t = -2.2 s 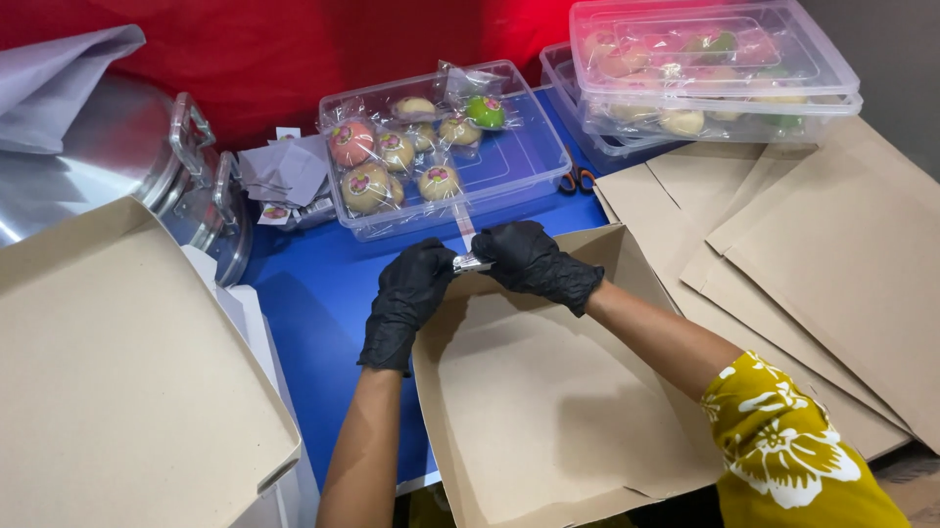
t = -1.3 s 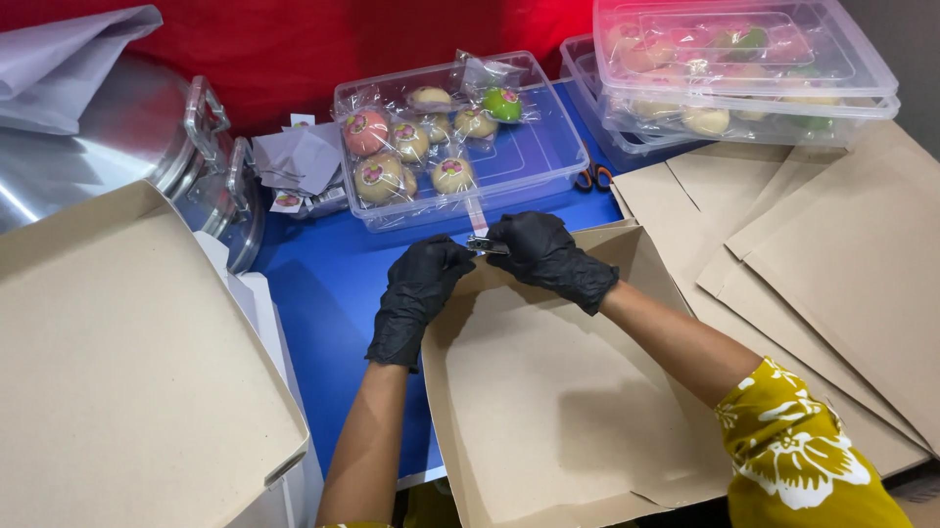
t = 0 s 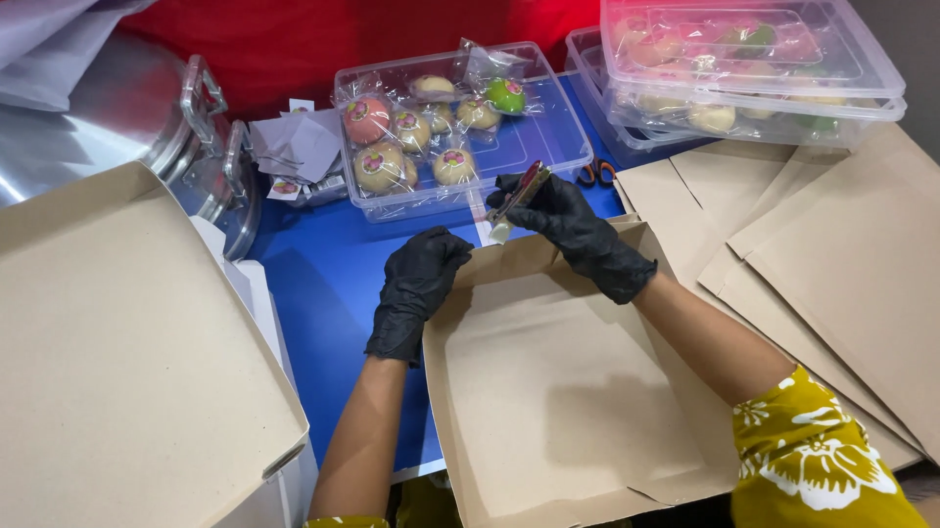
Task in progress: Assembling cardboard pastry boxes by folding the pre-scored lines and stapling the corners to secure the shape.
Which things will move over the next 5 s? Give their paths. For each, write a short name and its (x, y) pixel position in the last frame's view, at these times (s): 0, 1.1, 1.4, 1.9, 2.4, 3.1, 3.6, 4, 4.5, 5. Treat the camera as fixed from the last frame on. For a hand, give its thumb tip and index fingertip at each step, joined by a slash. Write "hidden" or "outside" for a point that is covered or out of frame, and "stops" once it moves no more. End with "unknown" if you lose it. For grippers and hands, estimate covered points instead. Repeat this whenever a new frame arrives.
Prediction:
small metal stapler: (519, 197) (487, 225) (487, 224) (494, 224) (493, 223) (497, 218) (497, 219) (498, 220) (497, 219) (499, 212)
left hand: (464, 250)/(469, 254) (464, 255)/(465, 237) (465, 257)/(463, 233) (464, 258)/(460, 237) (501, 267)/(485, 218) (501, 255)/(481, 213) (503, 251)/(478, 218) (505, 241)/(483, 209) (498, 250)/(481, 225) (477, 255)/(475, 227)
right hand: (504, 218)/(500, 186) (473, 244)/(475, 227) (475, 243)/(477, 230) (483, 244)/(485, 228) (487, 242)/(490, 228) (488, 238)/(491, 225) (483, 243)/(491, 225) (482, 243)/(490, 227) (482, 243)/(492, 227) (483, 235)/(493, 218)

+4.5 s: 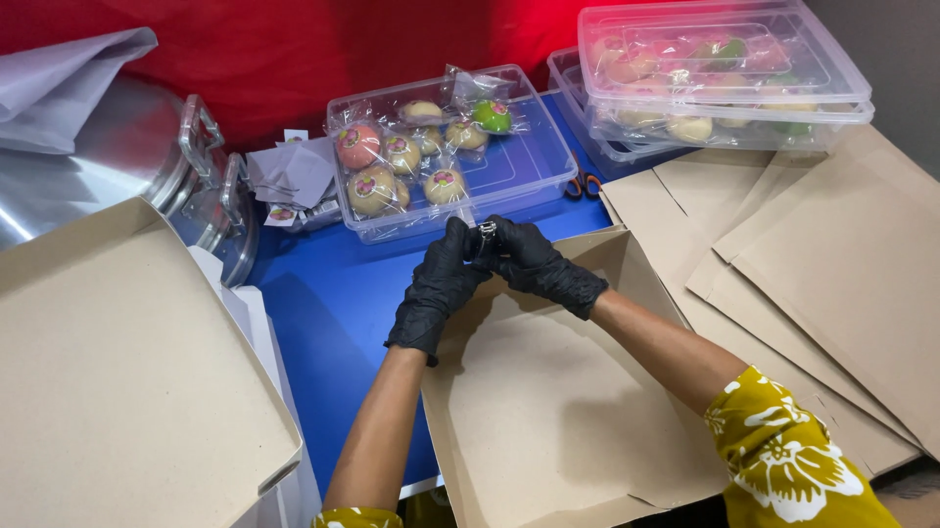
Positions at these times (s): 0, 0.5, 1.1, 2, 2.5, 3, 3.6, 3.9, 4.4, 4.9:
open brown cardboard pastry box: (568, 389) (568, 389) (547, 380) (529, 394) (501, 413) (492, 419) (491, 418) (489, 416) (488, 419) (489, 426)
small metal stapler: (485, 236) (486, 229) (620, 175) (556, 232) (539, 247) (533, 251) (546, 238) (540, 243) (527, 254) (527, 258)
left hand: (488, 266)/(470, 242) (466, 271)/(463, 245) (452, 280)/(449, 258) (524, 252)/(529, 239) (485, 277)/(491, 261) (496, 277)/(499, 264) (492, 273)/(494, 264) (488, 278)/(491, 266) (487, 278)/(488, 263) (482, 272)/(487, 249)
right hand: (470, 259)/(479, 243) (470, 252)/(478, 235) (585, 186)/(591, 167) (551, 240)/(561, 229) (535, 255)/(543, 244) (528, 265)/(537, 252) (535, 264)/(540, 248) (537, 262)/(547, 244) (530, 259)/(535, 245) (531, 265)/(538, 256)

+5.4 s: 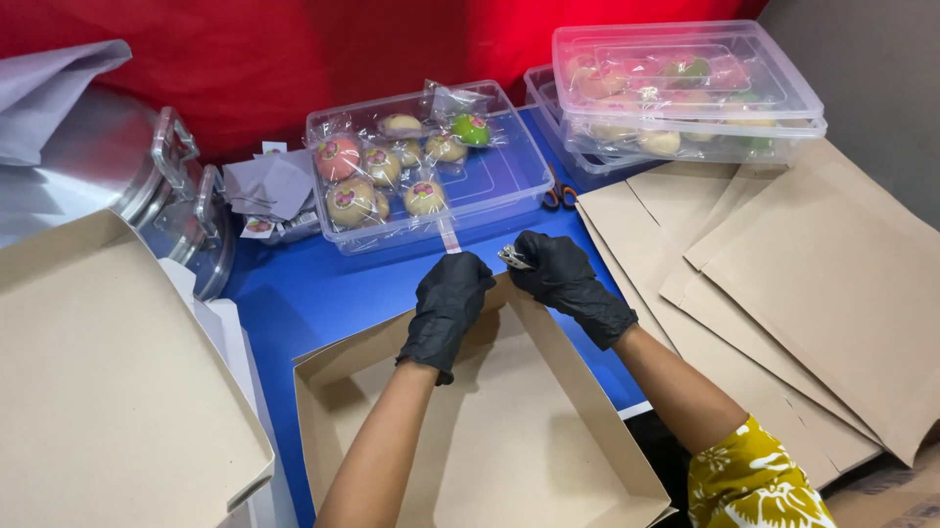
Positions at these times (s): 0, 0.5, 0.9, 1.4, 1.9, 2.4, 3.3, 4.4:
small metal stapler: (514, 257) (535, 244) (564, 235) (528, 245) (508, 258) (507, 258) (507, 254) (510, 250)
left hand: (498, 280)/(484, 277) (487, 280)/(496, 271) (488, 284)/(493, 273) (491, 284)/(480, 259) (495, 287)/(484, 261) (491, 290)/(485, 261) (514, 275)/(488, 223) (509, 273)/(495, 233)
right hand: (510, 276)/(524, 261) (513, 255)/(525, 252) (569, 202)/(550, 225) (506, 268)/(506, 238) (491, 282)/(491, 264) (493, 278)/(493, 264) (489, 274)/(495, 265) (494, 270)/(503, 268)

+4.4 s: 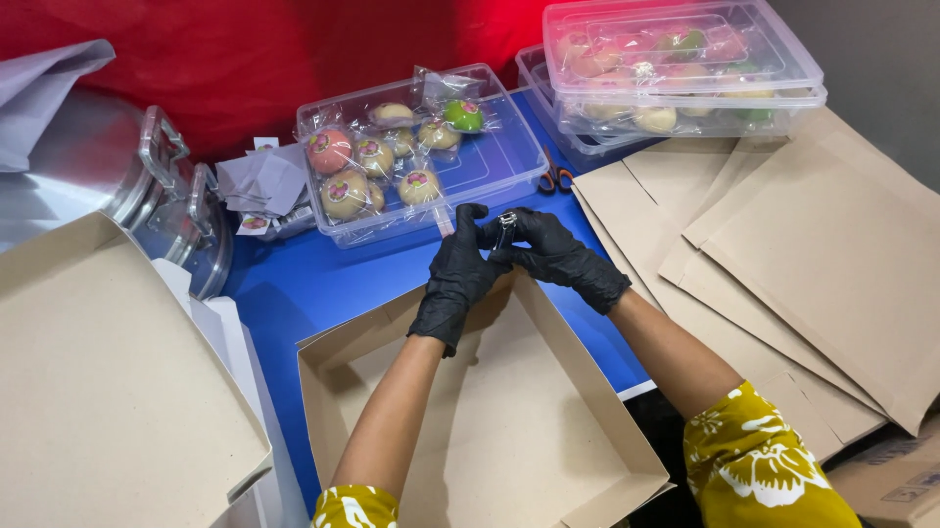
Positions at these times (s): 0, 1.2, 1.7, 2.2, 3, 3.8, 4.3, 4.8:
left hand: (503, 255)/(488, 215) (504, 258)/(493, 218) (488, 274)/(484, 214) (496, 270)/(493, 239) (486, 270)/(483, 237) (507, 278)/(482, 198) (489, 270)/(482, 206) (492, 271)/(488, 218)
right hand: (487, 252)/(496, 250) (487, 253)/(494, 246) (486, 254)/(495, 247) (487, 255)/(493, 243) (491, 252)/(487, 227) (488, 255)/(497, 246) stops

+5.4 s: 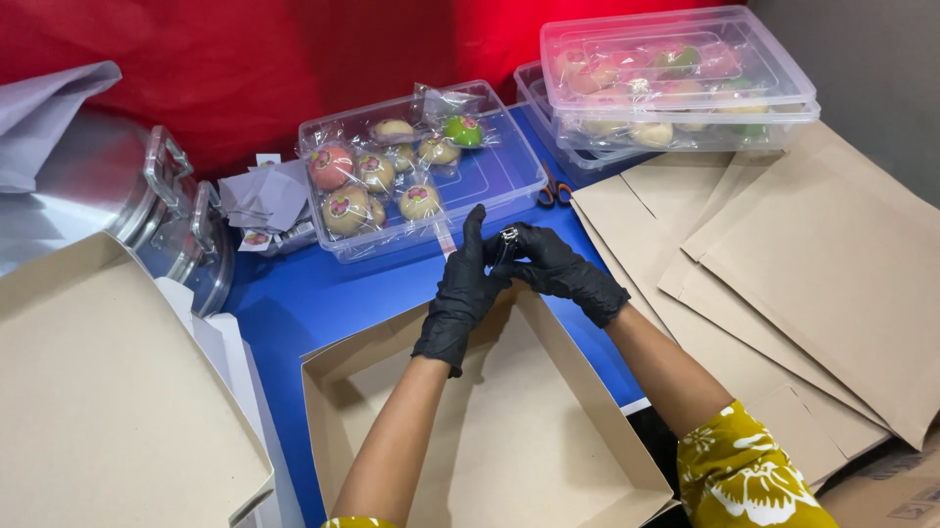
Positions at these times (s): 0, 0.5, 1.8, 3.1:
small metal stapler: (505, 245) (503, 246) (508, 244) (656, 208)
left hand: (505, 281)/(483, 212) (503, 268)/(481, 231) (505, 276)/(497, 231) (392, 246)/(378, 198)
right hand: (488, 270)/(496, 261) (484, 265)/(490, 259) (491, 265)/(501, 259) (651, 225)/(670, 215)

